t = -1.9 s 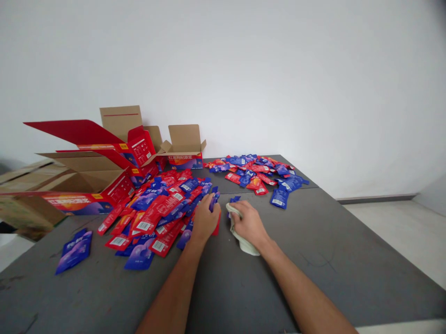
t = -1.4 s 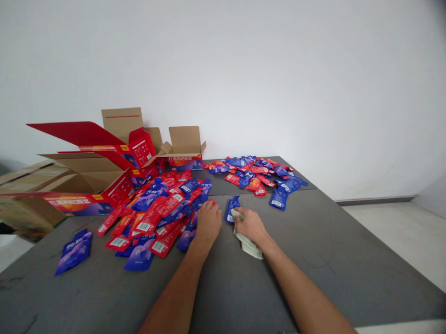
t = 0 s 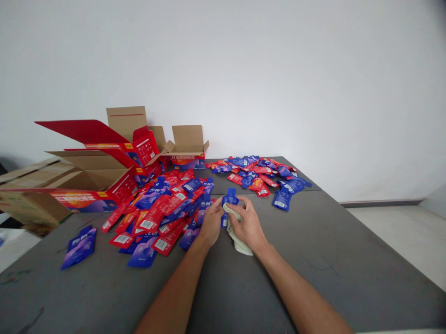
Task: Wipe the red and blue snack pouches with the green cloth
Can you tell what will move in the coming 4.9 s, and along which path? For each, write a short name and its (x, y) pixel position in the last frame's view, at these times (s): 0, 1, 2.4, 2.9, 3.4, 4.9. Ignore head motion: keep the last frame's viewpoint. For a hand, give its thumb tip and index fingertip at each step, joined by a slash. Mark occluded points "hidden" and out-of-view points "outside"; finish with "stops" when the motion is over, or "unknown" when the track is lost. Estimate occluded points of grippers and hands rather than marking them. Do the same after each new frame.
pale green cloth: (238, 239) (243, 248) (243, 238) (276, 225) (266, 229) (266, 229)
blue snack pouch: (229, 204) (220, 201) (229, 214) (224, 207) (204, 193) hidden
left hand: (228, 207)/(230, 197) (218, 207)/(217, 194) (228, 202)/(235, 202) (224, 204)/(225, 193) (209, 209)/(208, 201) (252, 183)/(249, 177)
right hand: (232, 214)/(227, 206) (230, 225)/(220, 221) (237, 212)/(230, 204) (246, 221)/(242, 217) (214, 231)/(213, 217) (257, 181)/(258, 176)

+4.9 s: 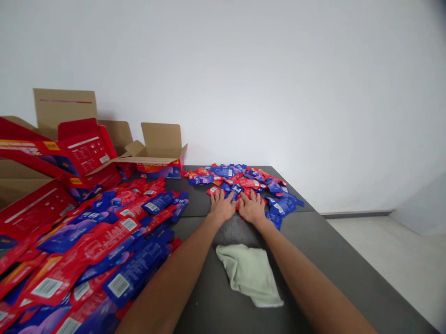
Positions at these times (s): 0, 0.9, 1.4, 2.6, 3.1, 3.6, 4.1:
pale green cloth: (249, 273) (249, 273) (245, 304) (216, 294) (218, 293) (217, 295) (216, 305)
blue snack pouch: (235, 194) (221, 235) (197, 256) (184, 280) (188, 271) (180, 296) (172, 313)
red snack pouch: (214, 192) (180, 272) (137, 324) stops
red snack pouch: hidden (232, 250) (233, 237) stops
red snack pouch: (247, 194) (240, 222) (244, 225) stops
left hand: (235, 202)/(233, 192) (216, 244)/(221, 235) (195, 261)/(199, 242) (187, 253)/(184, 267) (192, 261)/(197, 256) (180, 256)/(184, 251) (177, 254)/(178, 253)
right hand: (241, 200)/(243, 192) (235, 247)/(231, 238) (221, 280)/(214, 272) (204, 274)/(199, 266) (207, 270)/(202, 262) (202, 277)/(195, 273) (195, 287)/(191, 275)

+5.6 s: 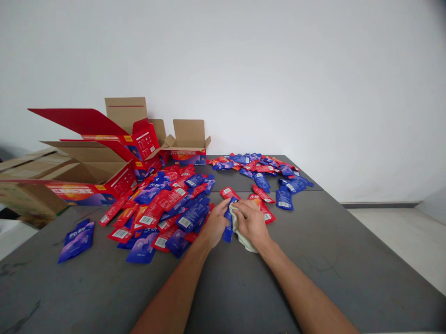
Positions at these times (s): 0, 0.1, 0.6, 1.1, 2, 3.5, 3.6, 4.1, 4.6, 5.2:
pale green cloth: (242, 236) (241, 241) (247, 232) (241, 234) (252, 244) (254, 243) (254, 243) (252, 239) (243, 237) (243, 242)
blue snack pouch: (229, 223) (228, 215) (225, 210) (229, 208) (223, 199) (215, 203) (215, 203) hidden hidden hidden
red snack pouch: (229, 194) (229, 194) (229, 194) (229, 194) (229, 194) (233, 206) (233, 208) (233, 200) (237, 206) (236, 199)
left hand: (230, 226)/(235, 197) (227, 224)/(231, 196) (223, 203)/(222, 197) (228, 200)/(235, 204) (222, 206)/(228, 191) (235, 214)/(229, 214) (235, 217)/(227, 210) (227, 208)/(231, 206) (235, 216)/(237, 196) (230, 216)/(231, 193)
right hand: (236, 210)/(231, 207) (232, 215)/(226, 214) (247, 205)/(247, 203) (240, 207)/(238, 205) (242, 213)/(237, 210) (244, 216)/(239, 216) (245, 216)/(240, 215) (244, 209)/(240, 205) (238, 209)/(232, 203) (233, 215)/(223, 211)

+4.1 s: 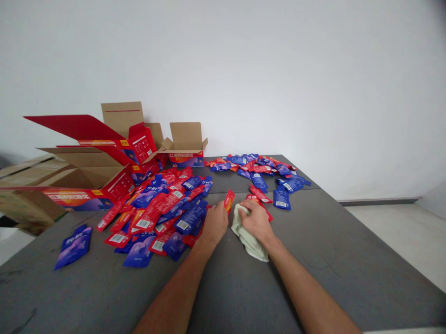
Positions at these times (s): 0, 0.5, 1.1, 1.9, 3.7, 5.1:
pale green cloth: (249, 239) (240, 237) (239, 242) (237, 236) (255, 245) (242, 238)
red snack pouch: (229, 201) (232, 206) (232, 200) (230, 200) (211, 201) (208, 202)
red snack pouch: (252, 199) (252, 199) (252, 199) (252, 199) (243, 204) (226, 209)
left hand: (224, 209)/(228, 207) (232, 217)/(234, 197) (227, 217)/(228, 194) (229, 204)/(232, 201) (221, 219)/(225, 212) (229, 218)/(231, 198)
right hand: (241, 209)/(237, 206) (235, 210)/(228, 204) (229, 215)/(220, 212) (235, 208)/(235, 204) (244, 217)/(241, 214) (236, 208)/(234, 204)

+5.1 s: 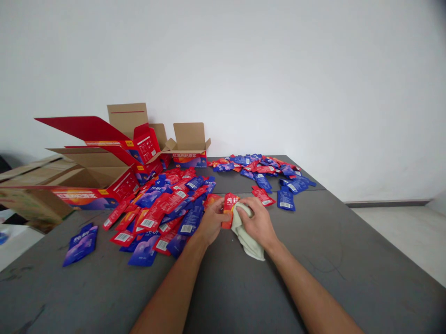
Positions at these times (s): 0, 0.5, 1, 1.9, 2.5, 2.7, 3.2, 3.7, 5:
pale green cloth: (246, 238) (245, 240) (243, 241) (241, 244) (244, 244) (245, 239) (241, 239) (251, 230) (254, 244)
red snack pouch: (229, 210) (226, 214) (226, 213) (227, 204) (231, 203) (227, 205) (233, 203) (237, 222) (212, 200)
left hand: (232, 218)/(235, 199) (232, 213)/(234, 200) (231, 212)/(229, 200) (231, 213)/(232, 197) (231, 212)/(233, 197) (226, 208)/(223, 193) (230, 205)/(234, 201) (239, 211)/(242, 201) (228, 213)/(234, 213)
right hand: (240, 208)/(237, 204) (236, 211)/(232, 207) (234, 212)/(230, 209) (232, 215)/(225, 214) (234, 215)/(227, 215) (240, 210)/(237, 206) (237, 211)/(234, 208) (248, 202)/(245, 199) (247, 211)/(249, 206)

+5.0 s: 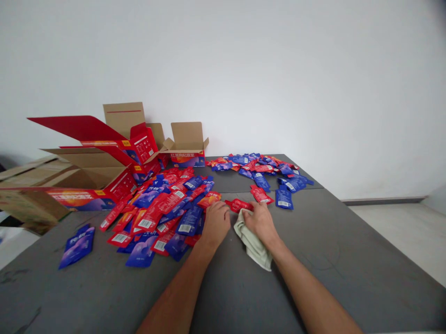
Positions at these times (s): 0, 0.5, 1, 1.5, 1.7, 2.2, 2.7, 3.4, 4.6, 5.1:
pale green cloth: (252, 243) (252, 237) (240, 235) (249, 228) (246, 235) (244, 235) (241, 236) (249, 231) (264, 236) (264, 236)
red snack pouch: (239, 205) (231, 199) (229, 197) (237, 217) (235, 211) (229, 203) (232, 202) (234, 215) (209, 203) (201, 200)
left hand: (226, 212)/(233, 213) (234, 210)/(234, 202) (228, 204)/(229, 205) (239, 231)/(246, 201) (238, 229)/(243, 200) (230, 217)/(231, 197) (230, 207)/(231, 201) (234, 209)/(238, 200) (200, 200)/(201, 189) (195, 218)/(189, 202)
right hand: (245, 211)/(247, 206) (240, 204)/(239, 205) (236, 207)/(239, 203) (249, 201)/(244, 197) (243, 206)/(236, 201) (244, 205)/(238, 202) (239, 207)/(236, 204) (249, 201)/(244, 197) (214, 210)/(213, 199) (196, 205)/(201, 199)

